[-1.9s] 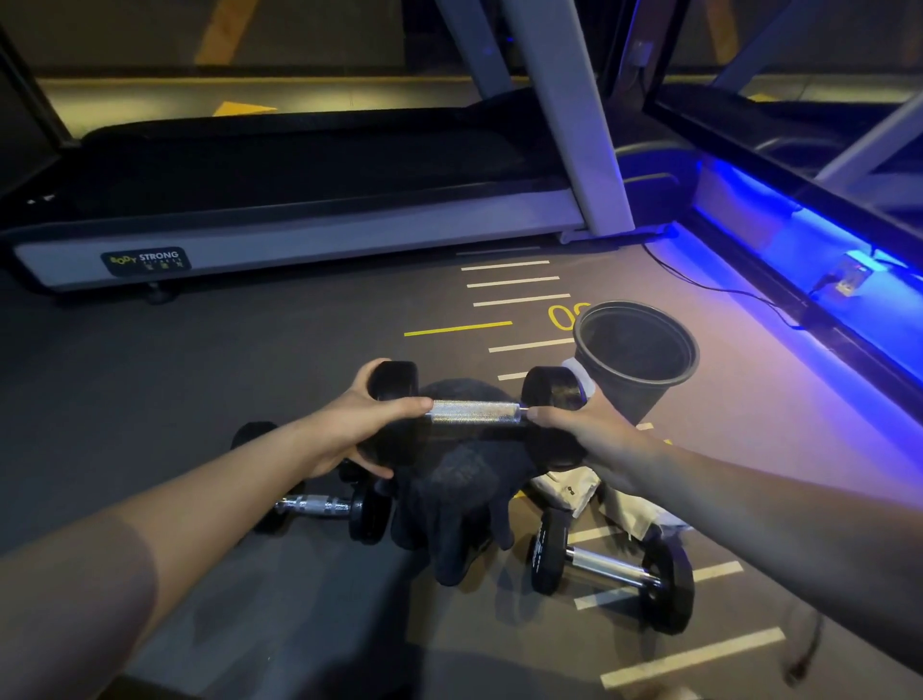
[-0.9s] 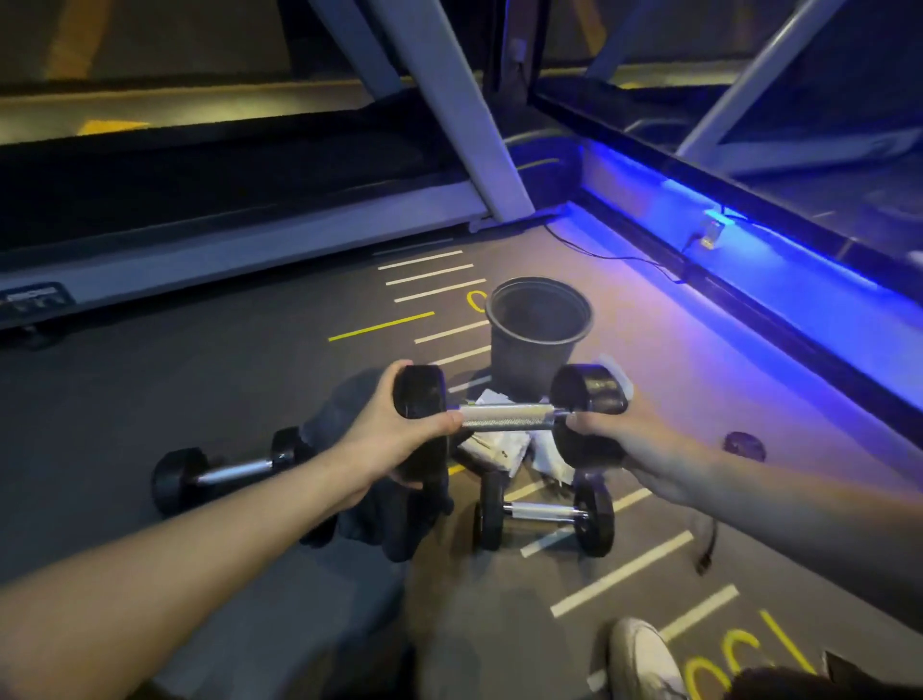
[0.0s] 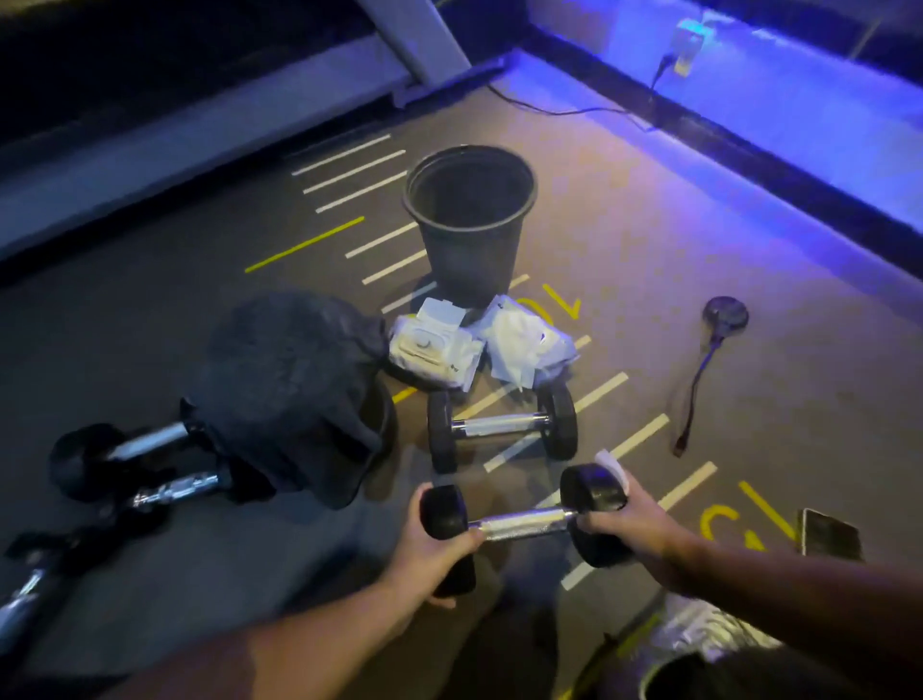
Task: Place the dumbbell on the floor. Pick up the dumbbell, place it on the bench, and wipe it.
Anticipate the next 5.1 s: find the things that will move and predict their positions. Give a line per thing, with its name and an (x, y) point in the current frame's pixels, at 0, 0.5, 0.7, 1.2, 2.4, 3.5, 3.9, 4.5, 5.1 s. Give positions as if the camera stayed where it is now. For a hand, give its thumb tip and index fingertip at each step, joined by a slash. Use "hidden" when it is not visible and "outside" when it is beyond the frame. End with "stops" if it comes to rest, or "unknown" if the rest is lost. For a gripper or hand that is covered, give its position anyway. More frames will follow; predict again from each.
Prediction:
large black dumbbell with plain chrome handle: (522, 525) (521, 521) (518, 521) (519, 514) (527, 504) stops
small black dumbbell with ringed chrome handle: (175, 491) (175, 491) (175, 491) (175, 491) (175, 491) (164, 490) (171, 489) (163, 513) outside
white wet wipe: (613, 468) (612, 468) (606, 480) (601, 473) (96, 562) (205, 472) (217, 478) (212, 493) (52, 411)
left hand: (487, 532)/(445, 487) (481, 529)/(446, 480) (479, 542)/(448, 475) (470, 518)/(436, 461) outside (125, 529)/(105, 466) (139, 522)/(113, 465) (129, 561)/(91, 506) outside
right hand: (581, 530)/(590, 491) (580, 526)/(586, 477) (570, 523)/(586, 481) (573, 505)/(587, 473) (44, 625)/(80, 566) (186, 490)/(198, 441) (216, 492)/(216, 451) (216, 489)/(206, 475) (78, 424)/(24, 368)

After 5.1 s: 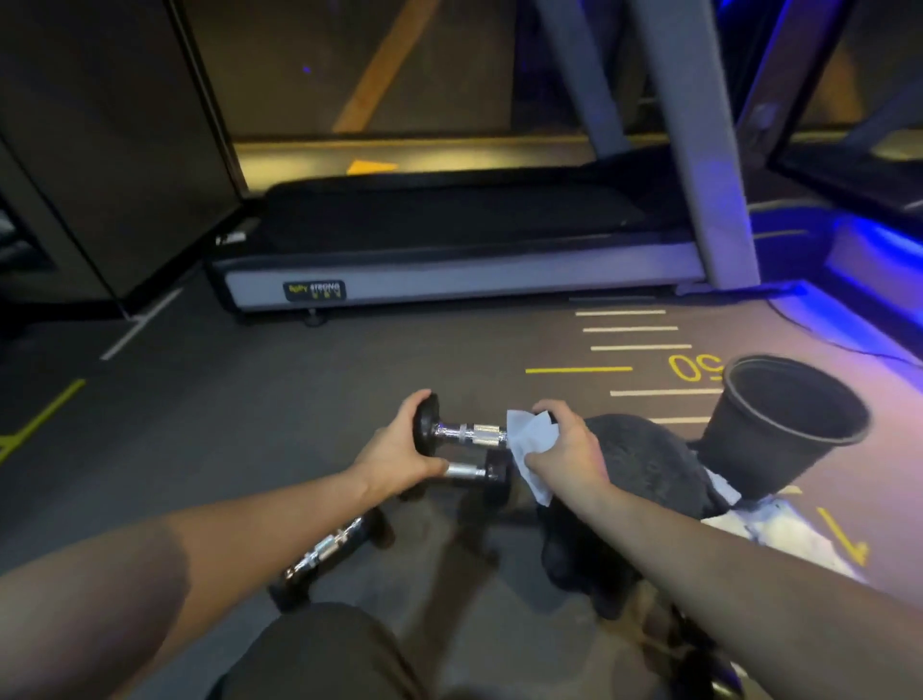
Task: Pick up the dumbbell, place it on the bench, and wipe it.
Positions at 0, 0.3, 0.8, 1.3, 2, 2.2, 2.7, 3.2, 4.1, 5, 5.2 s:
small black dumbbell with ringed chrome handle: (483, 434) (585, 401) (642, 429) (648, 432) (647, 427) (644, 427) (650, 430) (645, 427) (645, 428) (647, 434) (647, 436)
white wet wipe: (531, 443) (642, 412) (698, 442) (703, 452) (634, 428) (627, 430) (622, 438) (604, 436) (606, 438) (644, 445) (666, 449)
left hand: (447, 464)/(430, 389) (545, 431)/(526, 353) (591, 459)/(588, 387) (603, 438)/(599, 388) (599, 448)/(604, 383) (596, 448)/(596, 384) (605, 457)/(596, 384) (600, 459)/(592, 385) (595, 454)/(592, 385) (599, 459)/(600, 388) (599, 459)/(600, 389)
right hand: (540, 459)/(530, 411) (649, 429)/(645, 375) (700, 457)/(706, 415) (703, 464)/(710, 427) (628, 410)/(621, 387) (627, 418)/(621, 385) (625, 441)/(619, 407) (606, 435)/(605, 418) (599, 435)/(604, 423) (648, 455)/(666, 434) (677, 459)/(684, 432)

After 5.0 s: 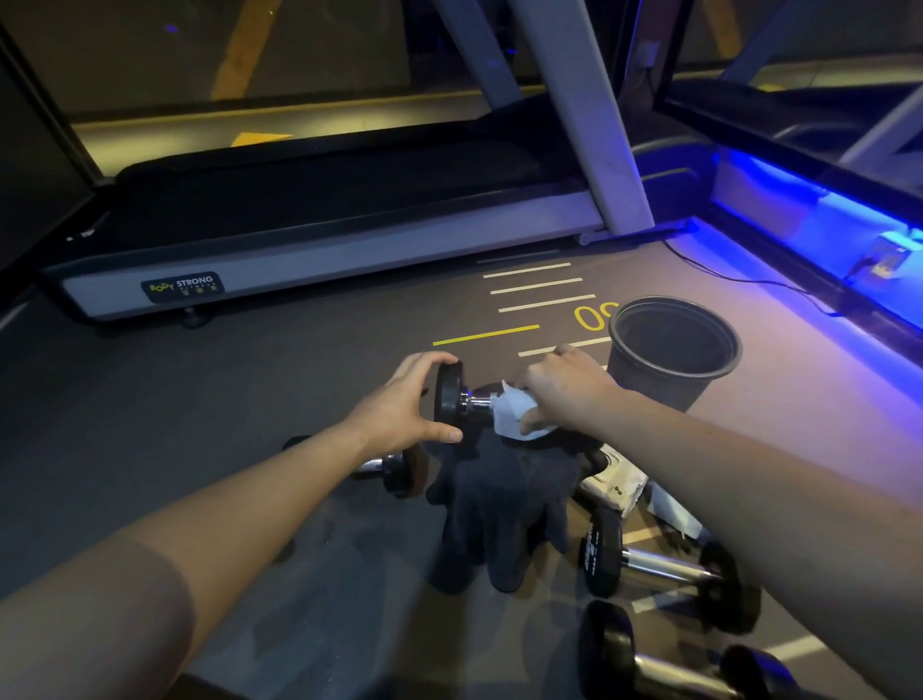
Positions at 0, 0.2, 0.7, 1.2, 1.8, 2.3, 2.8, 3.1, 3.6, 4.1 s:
white wet wipe: (516, 413) (540, 414) (542, 411) (533, 409) (535, 413) (541, 415) (528, 425) (519, 425) (479, 418) (539, 418)
left hand: (463, 439)/(459, 361) (463, 439)/(459, 361) (462, 436)/(458, 359) (457, 433)/(455, 358) (458, 438)/(454, 361) (459, 438)/(454, 365) (462, 420)/(452, 380) (463, 422)/(451, 380) (461, 419)/(451, 379) (467, 402)/(455, 371)
right hand: (520, 424)/(538, 398) (550, 423)/(558, 392) (561, 416)/(568, 387) (545, 411)/(559, 395) (543, 427)/(559, 396) (542, 415)/(534, 391) (531, 428)/(513, 402) (520, 427)/(505, 407) (470, 427)/(467, 400) (538, 426)/(529, 392)

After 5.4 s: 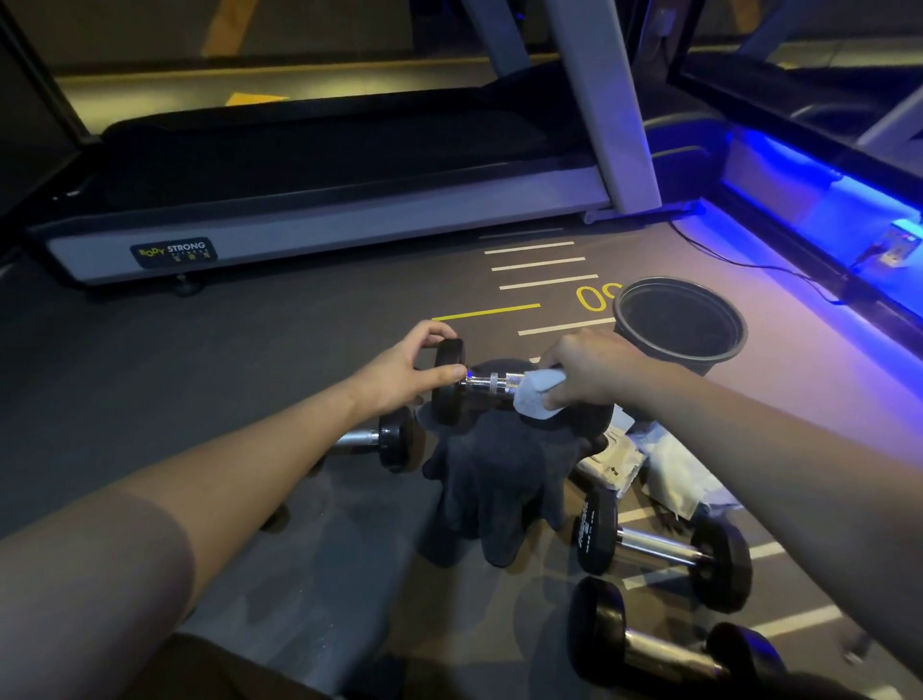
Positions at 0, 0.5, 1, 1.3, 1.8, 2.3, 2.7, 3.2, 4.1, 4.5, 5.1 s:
white wet wipe: (538, 394) (531, 396) (518, 396) (484, 390) (476, 381) (483, 399) (482, 395) (500, 395) (527, 400) (498, 397) (493, 395)
left hand: (469, 372)/(457, 342) (463, 368)/(457, 340) (459, 371)/(453, 342) (460, 372)/(454, 344) (461, 366)/(456, 341) (461, 366)/(455, 341) (460, 362)/(456, 341) (464, 354)/(460, 334) stops
right hand: (547, 401)/(557, 383) (561, 418)/(572, 400) (525, 399)/(546, 387) (482, 398)/(505, 389) (459, 384)/(480, 385) (484, 379)/(468, 371) (467, 391)/(476, 371) (509, 402)/(510, 376) (531, 407)/(557, 384) (490, 396)/(512, 381) (473, 397)/(495, 369)

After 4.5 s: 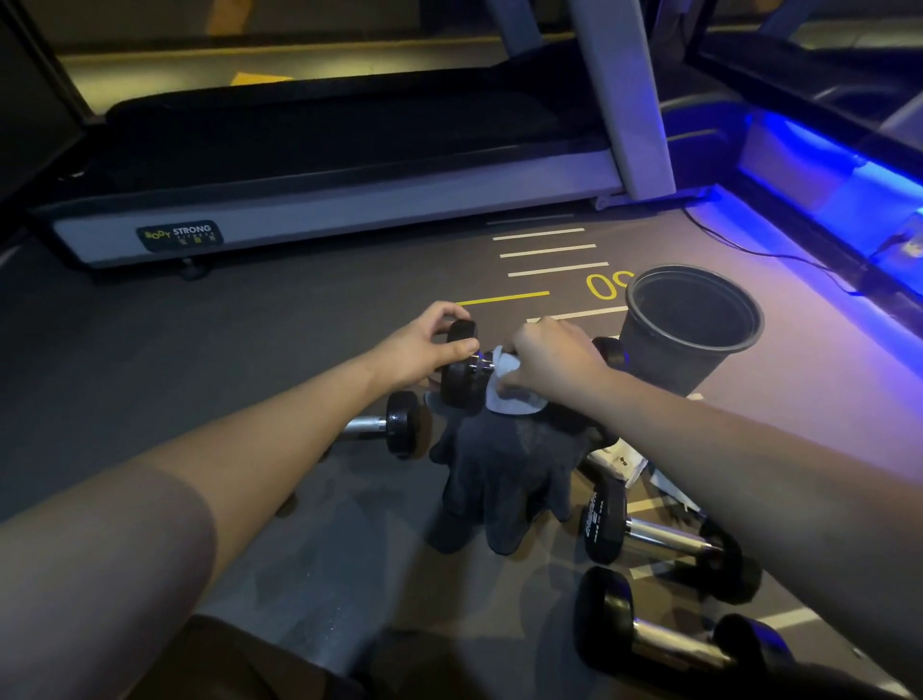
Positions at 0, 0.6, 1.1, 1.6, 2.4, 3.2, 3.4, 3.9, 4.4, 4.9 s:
white wet wipe: (511, 385) (505, 383) (557, 392) (533, 380) (550, 387) (501, 370) (503, 370) (545, 371) (610, 319) (606, 337)
right hand: (502, 384)/(525, 369) (485, 384)/(508, 357) (567, 393)/(574, 368) (534, 382)/(550, 355) (555, 394)/(553, 351) (502, 377)/(507, 350) (505, 378)/(508, 351) (552, 373)/(546, 354) (626, 327)/(634, 321) (576, 370)/(586, 341)

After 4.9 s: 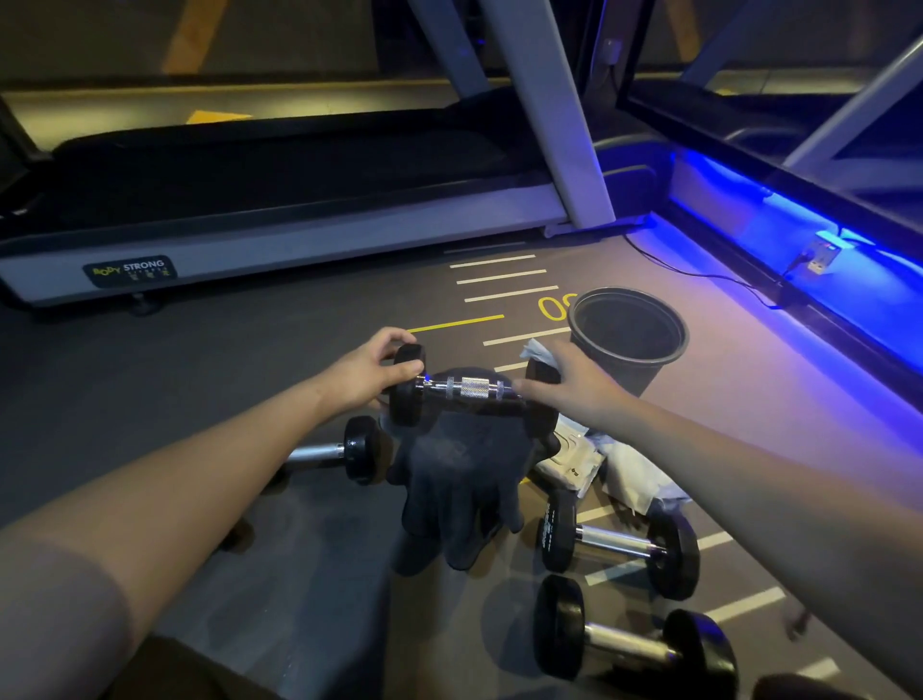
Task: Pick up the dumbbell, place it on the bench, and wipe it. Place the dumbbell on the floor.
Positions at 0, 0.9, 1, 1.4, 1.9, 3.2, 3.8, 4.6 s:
small black dumbbell with ringed chrome handle: (475, 388) (475, 386) (475, 387) (474, 388) (477, 389) (668, 482) (660, 570) (657, 573)
white wet wipe: (538, 354) (540, 355) (540, 355) (540, 355) (543, 357) (748, 453) (717, 545) (721, 555)
left hand: (419, 362)/(417, 346) (422, 425)/(421, 347) (422, 425)/(420, 346) (419, 424)/(422, 341) (423, 428)/(424, 343) (614, 513)/(611, 419) (614, 604)/(604, 516) (608, 606)/(606, 508)
right hand: (511, 385)/(522, 359) (514, 426)/(528, 347) (514, 427)/(528, 348) (519, 423)/(531, 352) (524, 421)/(533, 352) (728, 533)/(727, 450) (712, 614)/(702, 537) (701, 618)/(704, 540)

